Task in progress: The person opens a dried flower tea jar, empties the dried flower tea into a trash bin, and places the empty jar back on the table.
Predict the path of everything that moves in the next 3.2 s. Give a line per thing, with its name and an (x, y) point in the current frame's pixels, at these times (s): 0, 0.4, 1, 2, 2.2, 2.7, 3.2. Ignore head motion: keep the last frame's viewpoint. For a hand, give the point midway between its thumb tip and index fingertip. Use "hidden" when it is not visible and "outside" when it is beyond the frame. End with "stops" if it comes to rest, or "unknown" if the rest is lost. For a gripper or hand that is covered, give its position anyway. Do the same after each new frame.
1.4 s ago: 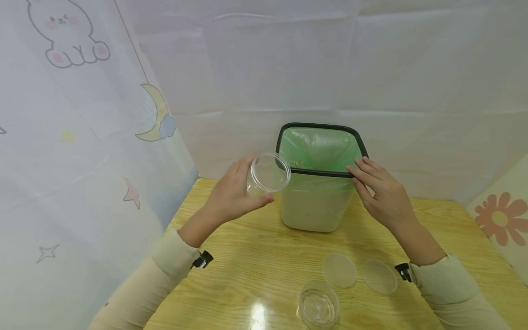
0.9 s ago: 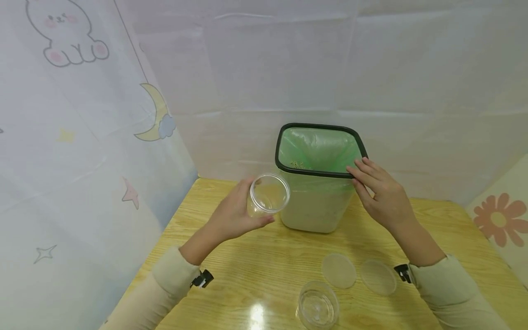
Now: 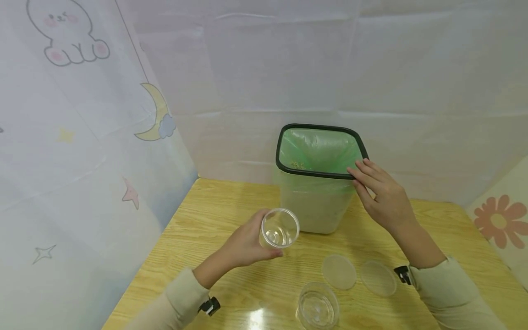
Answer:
clear plastic tea jar: (279, 231) (282, 242) (285, 255) stops
left hand: (284, 233) (287, 244) (290, 258) (289, 260) unknown

